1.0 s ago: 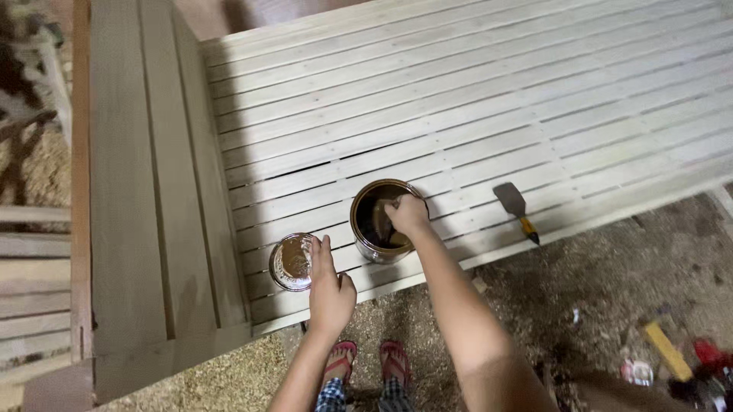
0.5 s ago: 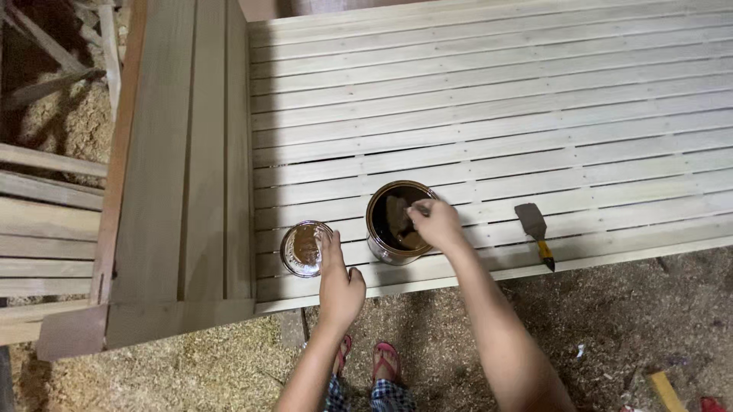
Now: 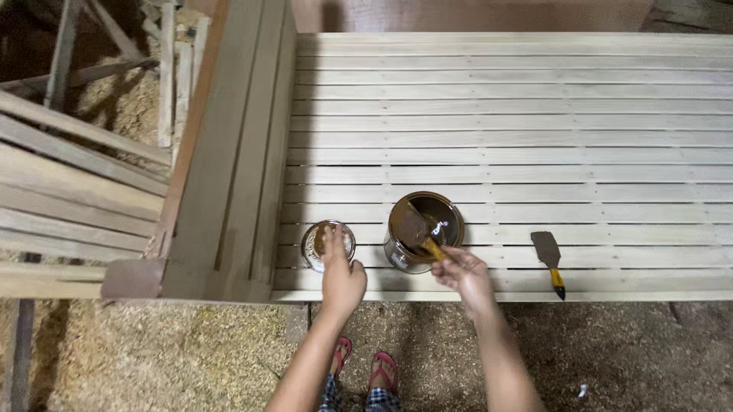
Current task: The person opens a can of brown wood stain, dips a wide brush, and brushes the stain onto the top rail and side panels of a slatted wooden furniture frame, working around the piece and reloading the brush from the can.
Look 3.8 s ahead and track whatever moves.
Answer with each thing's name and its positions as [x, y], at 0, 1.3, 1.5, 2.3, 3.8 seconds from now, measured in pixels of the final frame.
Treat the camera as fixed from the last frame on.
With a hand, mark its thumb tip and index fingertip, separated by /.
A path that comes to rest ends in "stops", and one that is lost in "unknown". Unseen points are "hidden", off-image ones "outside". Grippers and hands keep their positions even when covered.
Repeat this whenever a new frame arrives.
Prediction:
wide paintbrush with yellow handle: [418, 233] [410, 238] [413, 239] [329, 239] [229, 156]
left hand: [355, 264]/[334, 225] [334, 304]/[309, 268] [319, 318]/[295, 279] [183, 379]/[184, 338] [92, 161]/[118, 146]
right hand: [447, 260]/[441, 249] [436, 261]/[426, 264] [428, 250]/[419, 252] [351, 284]/[327, 283] [220, 202]/[224, 181]

